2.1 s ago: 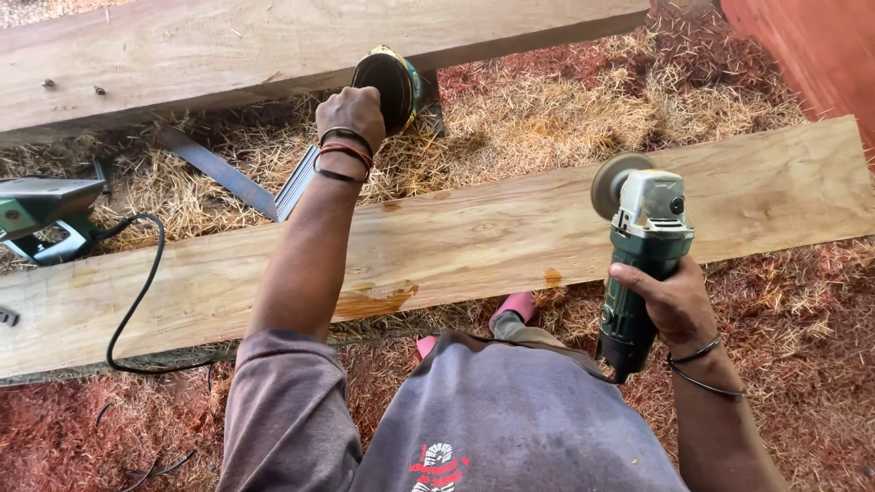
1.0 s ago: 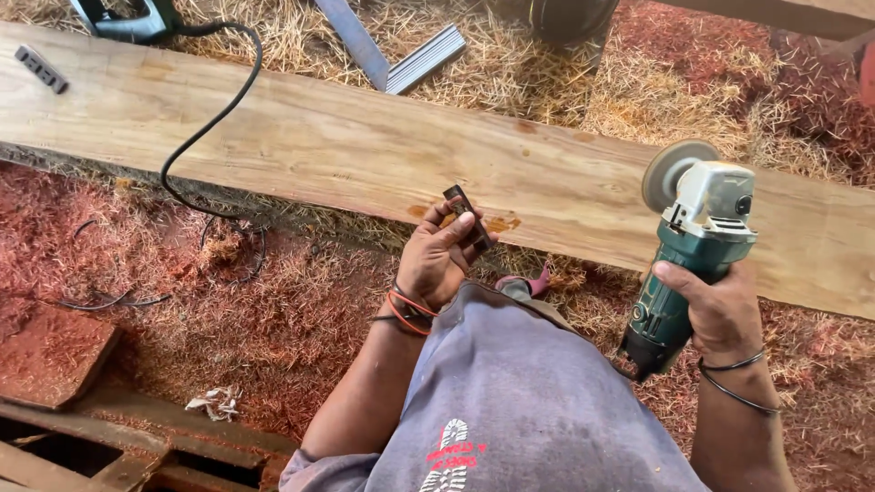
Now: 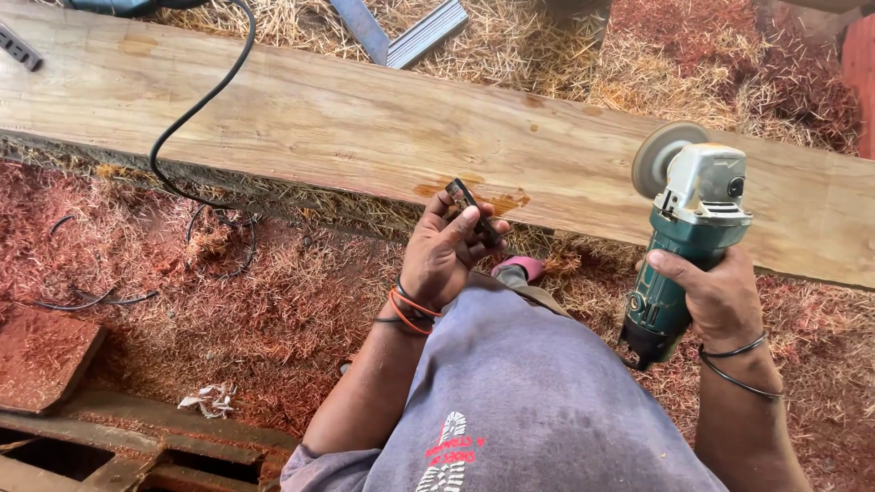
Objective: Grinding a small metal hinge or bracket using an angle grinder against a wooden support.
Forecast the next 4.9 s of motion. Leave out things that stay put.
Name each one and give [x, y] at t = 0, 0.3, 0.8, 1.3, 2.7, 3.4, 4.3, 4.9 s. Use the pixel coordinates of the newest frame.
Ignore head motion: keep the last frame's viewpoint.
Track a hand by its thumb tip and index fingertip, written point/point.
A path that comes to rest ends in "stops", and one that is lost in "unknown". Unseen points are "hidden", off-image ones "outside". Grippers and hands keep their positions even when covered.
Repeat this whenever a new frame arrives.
green and silver angle grinder: [689, 238] [687, 240] [671, 239] [658, 236] [586, 260] [573, 262] [583, 252] [599, 243]
small slotted metal bracket: [473, 213] [493, 231] [501, 228] [494, 226] [502, 222] [497, 225] [499, 223] [504, 219]
left hand: [467, 213]/[462, 198] [490, 248]/[492, 222] [488, 237]/[498, 239] [491, 243]/[497, 241] [488, 229]/[494, 235] [486, 226]/[489, 235] stops
right hand: [657, 262]/[670, 230] [654, 265]/[666, 234] [641, 270]/[652, 237] [630, 269]/[642, 237] [564, 300]/[577, 254] [554, 303]/[571, 251] [562, 291]/[576, 249] [577, 283]/[589, 249]

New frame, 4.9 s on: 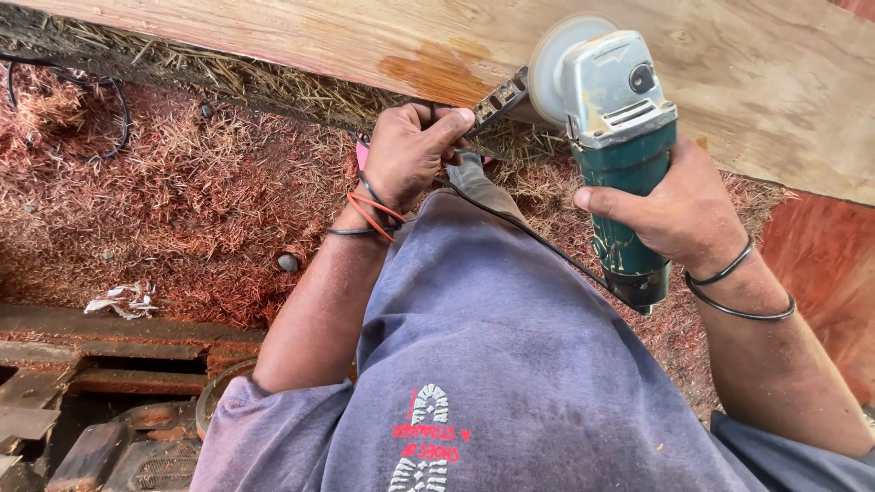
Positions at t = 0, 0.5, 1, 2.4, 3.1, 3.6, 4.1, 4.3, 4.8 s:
green and silver angle grinder: [623, 154] [636, 151] [599, 169] [606, 161] [614, 153] [623, 147] [644, 140] [621, 148] [577, 181]
small slotted metal bracket: [496, 102] [498, 100] [488, 107] [489, 107] [489, 107] [491, 105] [491, 104] [490, 102] [471, 115]
right hand: [588, 204]/[605, 159] [601, 200]/[614, 160] [568, 218]/[586, 159] [574, 212]/[590, 151] [579, 204]/[597, 159] [589, 197]/[609, 143] [609, 190]/[621, 146] [585, 200]/[603, 146] [551, 230]/[568, 161]

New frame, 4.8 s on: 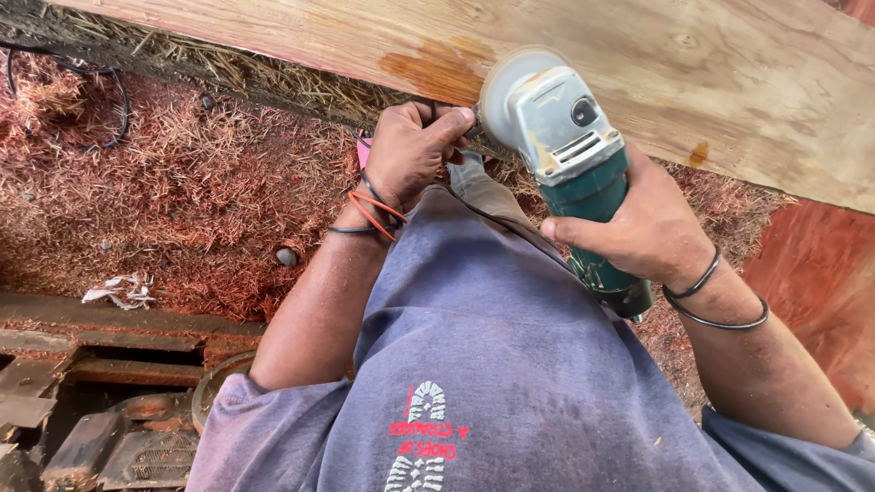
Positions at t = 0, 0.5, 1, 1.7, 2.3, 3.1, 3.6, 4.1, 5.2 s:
green and silver angle grinder: [582, 183] [615, 158] [625, 149] [636, 144] [623, 147] [620, 148] [618, 151] [610, 158] [623, 148]
small slotted metal bracket: [477, 113] [492, 106] [491, 104] stops
right hand: [554, 232]/[574, 163] [581, 209]/[596, 161] [595, 200]/[607, 148] [603, 199]/[613, 152] [594, 197]/[605, 146] [591, 199]/[604, 150] [589, 201]/[603, 148] [584, 206]/[599, 154] [590, 198]/[604, 148]

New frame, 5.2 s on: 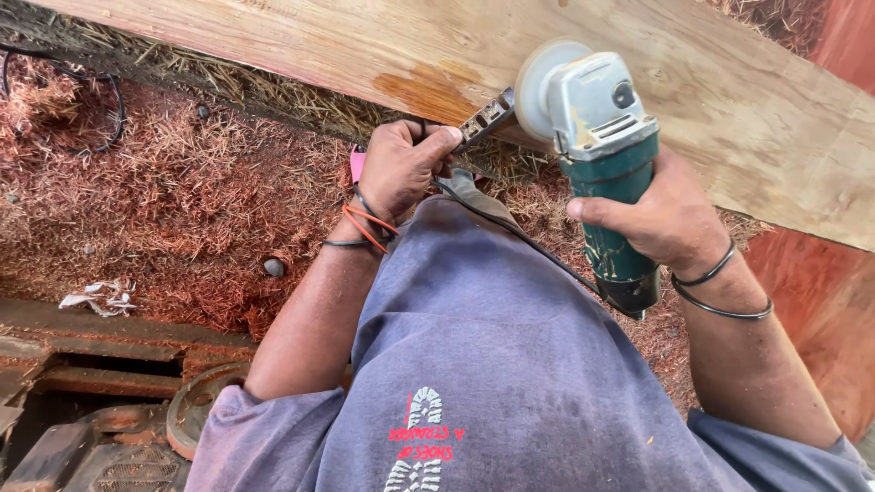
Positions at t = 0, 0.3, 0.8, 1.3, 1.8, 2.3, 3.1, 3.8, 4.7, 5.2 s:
green and silver angle grinder: [608, 167] [584, 183] [586, 182] [598, 171] [619, 160] [574, 190] [599, 173] [614, 159] [574, 192] [580, 188]
right hand: [579, 213]/[591, 166] [560, 228]/[573, 178] [549, 227]/[572, 173] [559, 216]/[583, 164] [592, 206]/[600, 170] [537, 237]/[564, 180] [561, 216]/[586, 166] [589, 205]/[596, 167] [532, 236]/[559, 179] [534, 232]/[565, 176]

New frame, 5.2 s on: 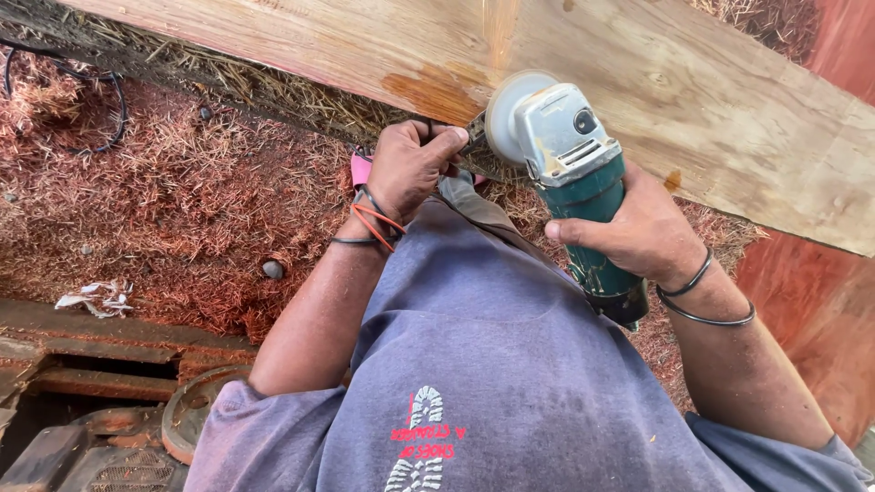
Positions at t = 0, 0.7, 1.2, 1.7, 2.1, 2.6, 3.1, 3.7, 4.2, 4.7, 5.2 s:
green and silver angle grinder: [581, 190] [589, 183] [595, 177] [606, 168] [623, 160] [582, 187] [609, 164] [619, 161] [611, 165] [605, 165] [593, 173]
right hand: [536, 233]/[566, 178] [552, 227]/[578, 174] [556, 221]/[581, 168] [579, 211]/[590, 169] [597, 205]/[605, 164] [560, 231]/[569, 178] [586, 208]/[587, 167] [593, 206]/[600, 165] [587, 206]/[591, 167] [579, 210]/[589, 169] [568, 216]/[581, 166]

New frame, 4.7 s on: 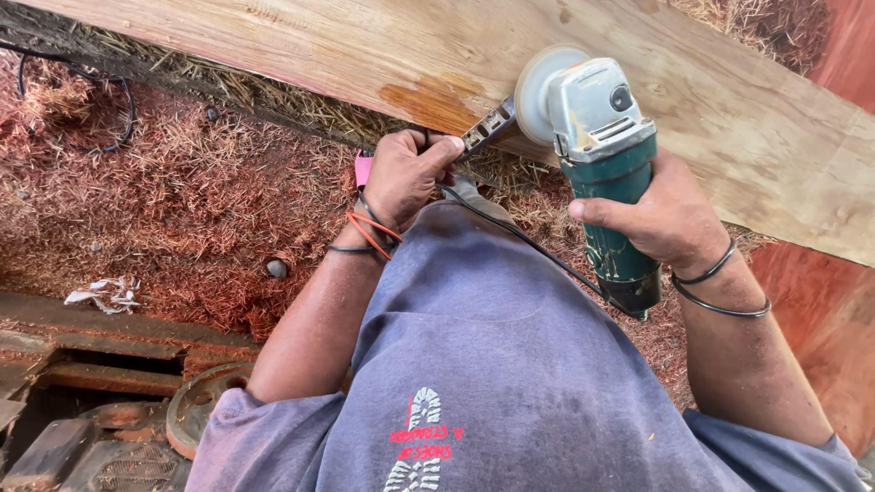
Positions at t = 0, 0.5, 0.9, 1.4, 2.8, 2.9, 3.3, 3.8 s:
green and silver angle grinder: [607, 169] [595, 178] [591, 182] [623, 162] [587, 187] [591, 184] [614, 166] [652, 168]
right hand: [581, 214]/[592, 173] [569, 220]/[583, 170] [559, 225]/[580, 172] [596, 209]/[605, 167] [548, 232]/[577, 179] [551, 226]/[581, 175] [583, 209]/[598, 163] [622, 208]/[628, 170]

